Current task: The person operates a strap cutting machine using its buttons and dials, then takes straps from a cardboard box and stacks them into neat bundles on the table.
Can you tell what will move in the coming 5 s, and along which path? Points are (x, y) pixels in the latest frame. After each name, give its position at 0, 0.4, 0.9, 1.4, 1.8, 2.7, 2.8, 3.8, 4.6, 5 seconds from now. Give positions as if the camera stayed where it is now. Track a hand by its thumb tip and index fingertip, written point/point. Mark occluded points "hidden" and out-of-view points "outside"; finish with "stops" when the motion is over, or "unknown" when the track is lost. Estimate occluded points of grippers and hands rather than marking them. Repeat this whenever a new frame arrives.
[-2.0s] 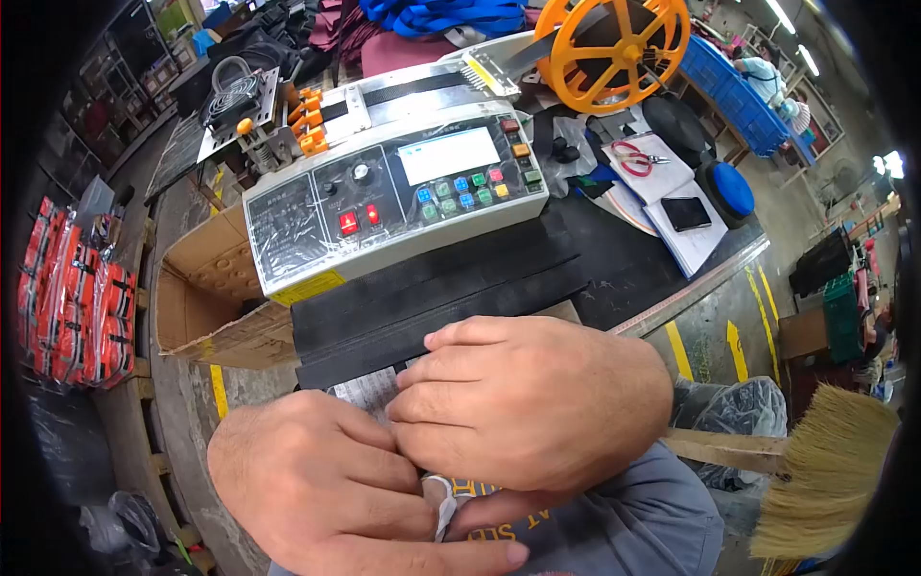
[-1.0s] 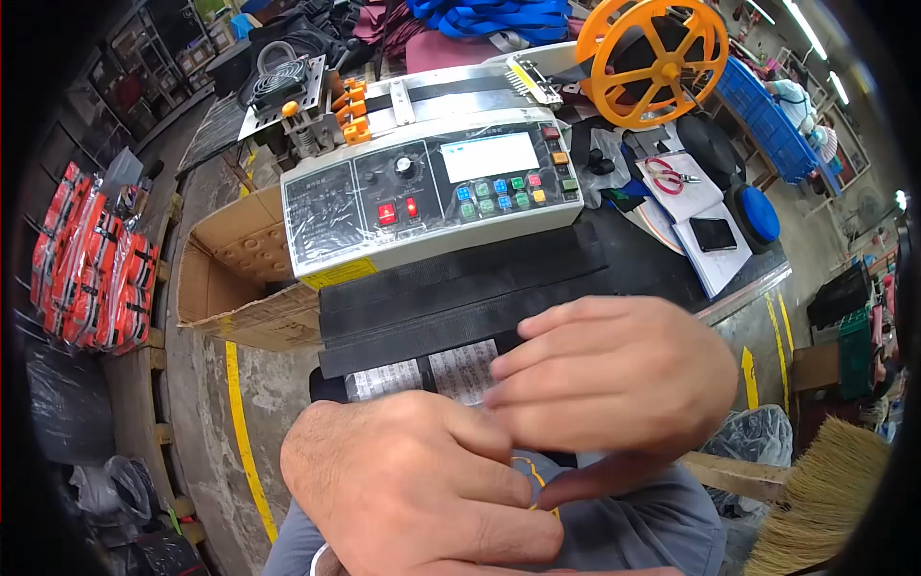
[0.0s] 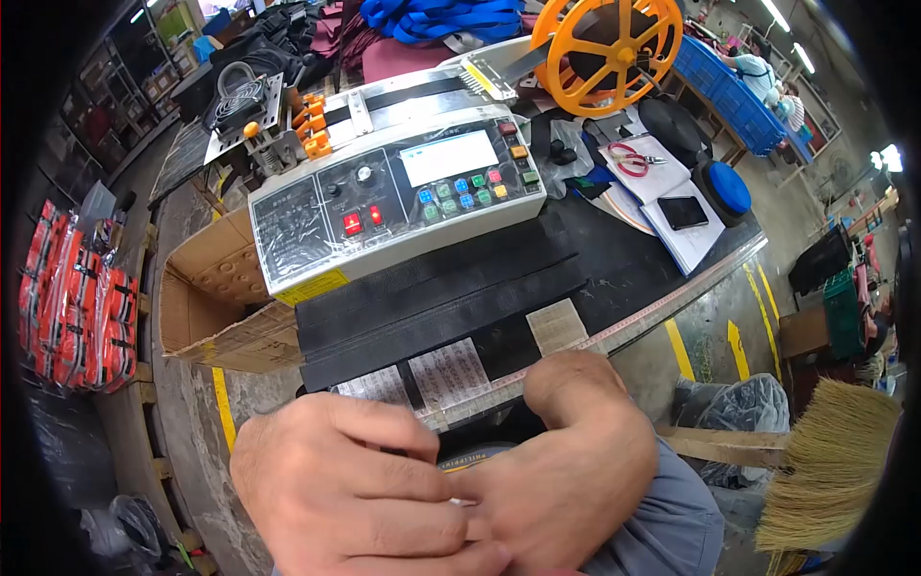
left hand: (492, 571)/(526, 547) (534, 542)/(572, 534) (586, 507)/(630, 506) (593, 521)/(635, 502) (585, 522)/(624, 491) (588, 511)/(612, 491) (589, 510)/(607, 491) (534, 571)/(561, 538) (574, 524)/(632, 527) (603, 554)/(630, 534)
right hand: (475, 535)/(478, 508) (515, 509)/(524, 491) (468, 520)/(490, 516) (474, 510)/(506, 516) (462, 535)/(513, 544) outside/(665, 537) outside/(661, 529) (564, 547)/(456, 479) (591, 507)/(473, 444) (648, 437)/(622, 388)

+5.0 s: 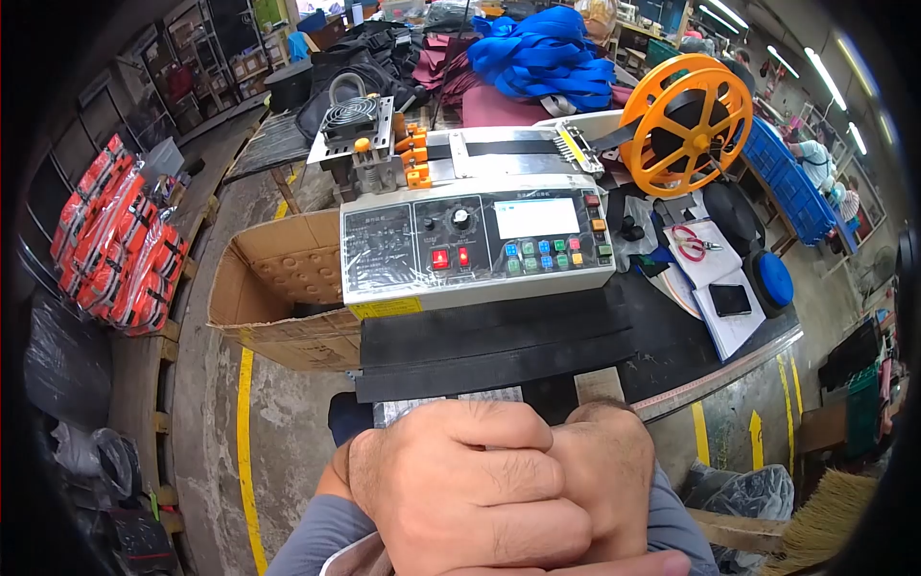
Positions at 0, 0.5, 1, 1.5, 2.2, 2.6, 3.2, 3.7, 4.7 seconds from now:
black cut strap: (497, 369) (497, 369) (497, 369) (497, 369) (497, 369) (497, 369) (497, 369) (506, 425) (506, 371)
left hand: (646, 554)/(673, 531) (605, 534)/(547, 528) outside/(685, 540) (623, 574)/(650, 537) outside outside (528, 375)/(506, 376) (496, 433)/(498, 425) (377, 371)/(366, 349)
right hand: (695, 459)/(691, 419) (541, 527)/(534, 518) (517, 528)/(534, 511) (533, 529)/(545, 518) (450, 231)/(475, 216) (469, 229)/(490, 203) (518, 179)/(528, 174) (540, 457)/(525, 396) (618, 339)/(625, 324)

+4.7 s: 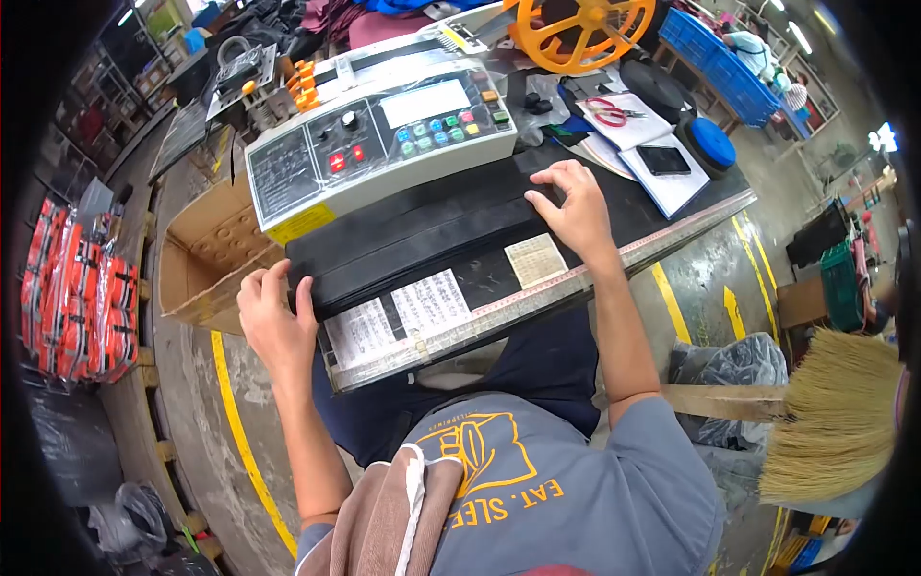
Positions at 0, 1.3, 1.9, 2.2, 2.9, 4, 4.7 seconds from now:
pink-handled scissors: (612, 112) (612, 112) (612, 112) (602, 109) (607, 130) (457, 209) (457, 209)
right hand: (533, 195)/(538, 180) (607, 162)/(642, 134) (630, 129)/(645, 117) (588, 118)/(598, 106) (614, 133)/(618, 124) (510, 198)/(511, 188) (561, 370)/(556, 362)

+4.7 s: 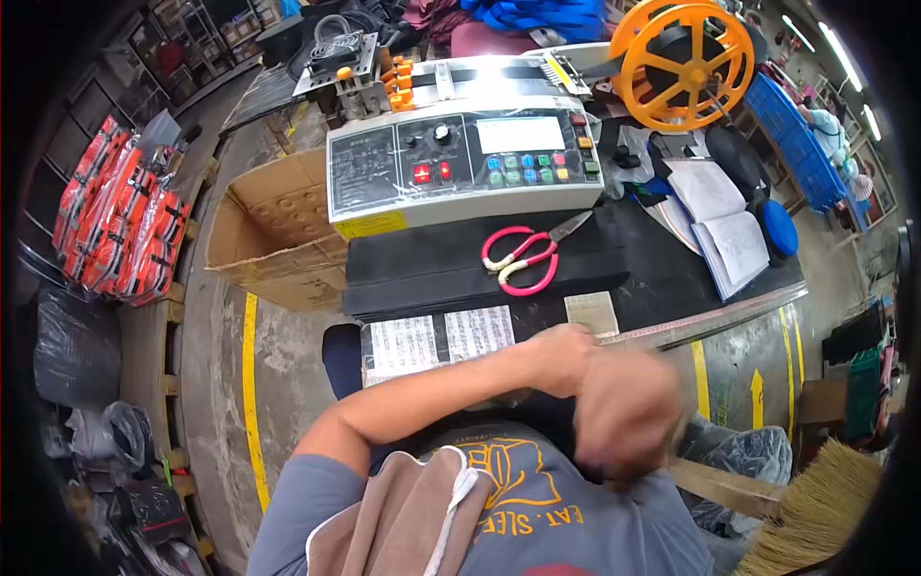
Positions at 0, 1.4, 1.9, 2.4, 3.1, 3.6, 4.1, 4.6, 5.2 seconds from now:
left hand: (594, 383)/(591, 373) (603, 311)/(617, 316) (602, 315)/(617, 319) (602, 315)/(617, 318) (605, 317)/(617, 324) stops
right hand: (598, 446)/(595, 438) (556, 448)/(488, 397) (650, 504)/(646, 539) (637, 498)/(618, 528) (725, 488)/(706, 516) (706, 498)/(683, 507) (715, 489)/(674, 541) (675, 501)/(650, 539) (666, 498)/(637, 531)

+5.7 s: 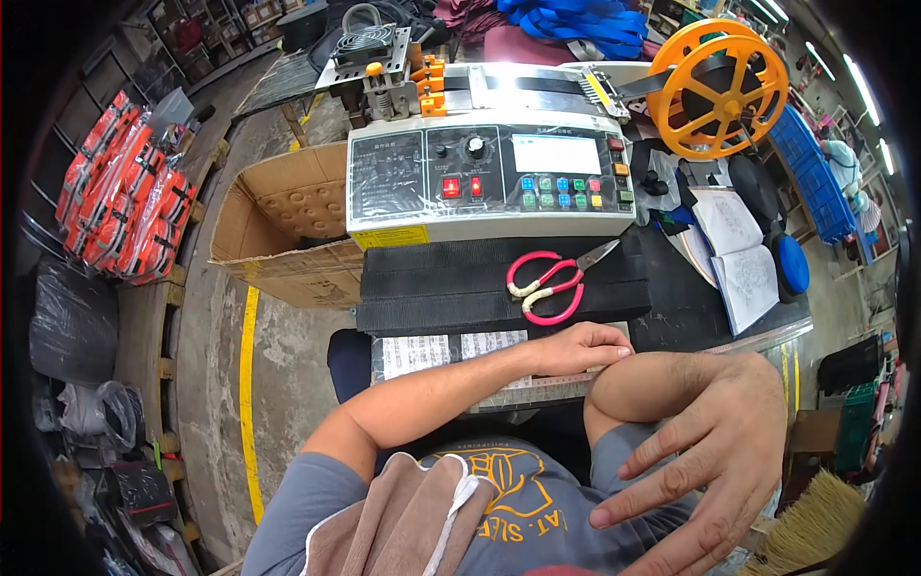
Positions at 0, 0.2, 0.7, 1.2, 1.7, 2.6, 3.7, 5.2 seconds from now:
right hand: (683, 554)/outside (680, 552)/outside (638, 557)/(613, 555) (602, 566)/(583, 546) (602, 570)/(591, 552) outside/(590, 564) outside/(591, 563) (596, 567)/(581, 547)

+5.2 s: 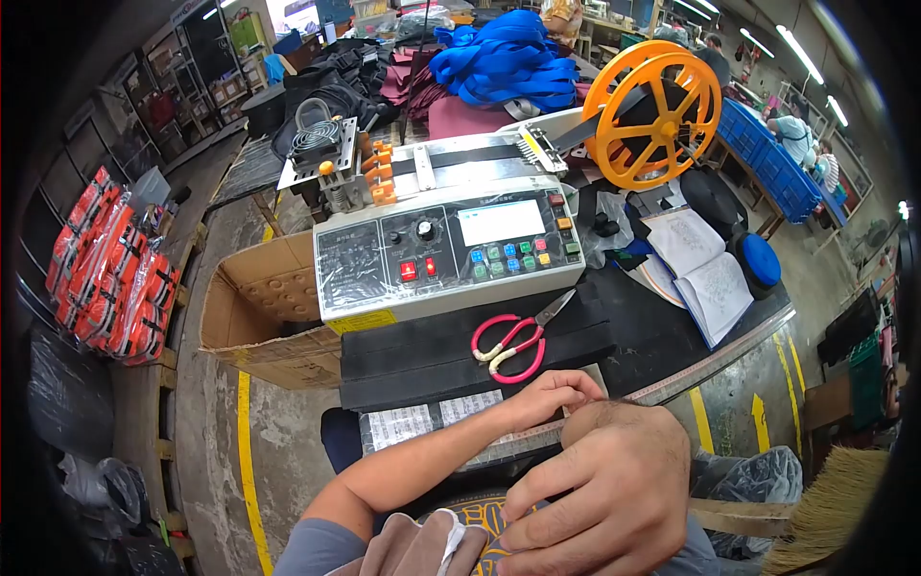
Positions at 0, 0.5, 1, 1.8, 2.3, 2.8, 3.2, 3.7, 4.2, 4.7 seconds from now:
right hand: outside/(540, 569) outside/(524, 568) outside/(533, 569) outside/(569, 563) outside/(617, 563) outside outside stops

